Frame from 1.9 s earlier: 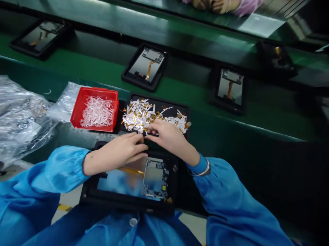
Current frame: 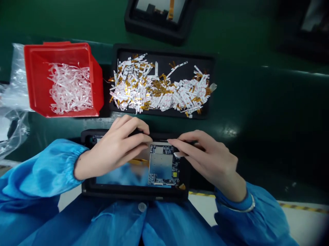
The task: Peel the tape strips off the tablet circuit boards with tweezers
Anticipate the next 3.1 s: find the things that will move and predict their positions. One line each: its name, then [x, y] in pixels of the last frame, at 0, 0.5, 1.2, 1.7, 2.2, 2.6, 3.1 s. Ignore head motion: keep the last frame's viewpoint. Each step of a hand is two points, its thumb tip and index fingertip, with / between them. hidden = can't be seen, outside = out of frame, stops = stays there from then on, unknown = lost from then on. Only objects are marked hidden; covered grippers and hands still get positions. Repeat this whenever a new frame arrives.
metal tweezers: [179, 155] [178, 153] [224, 146] [215, 127] stops
white flex strip with amber tab: [160, 143] [160, 143] hidden hidden [169, 144] stops
left hand: [144, 145]/[151, 142] [147, 147]/[158, 139] [160, 149]/[175, 144] [161, 149]/[175, 141] [176, 146]/[173, 139] [163, 157]/[170, 151] [154, 158]/[169, 150]
right hand: [174, 143]/[172, 144] [171, 140]/[173, 144] [231, 123]/[215, 143] [191, 134]/[205, 128] stops

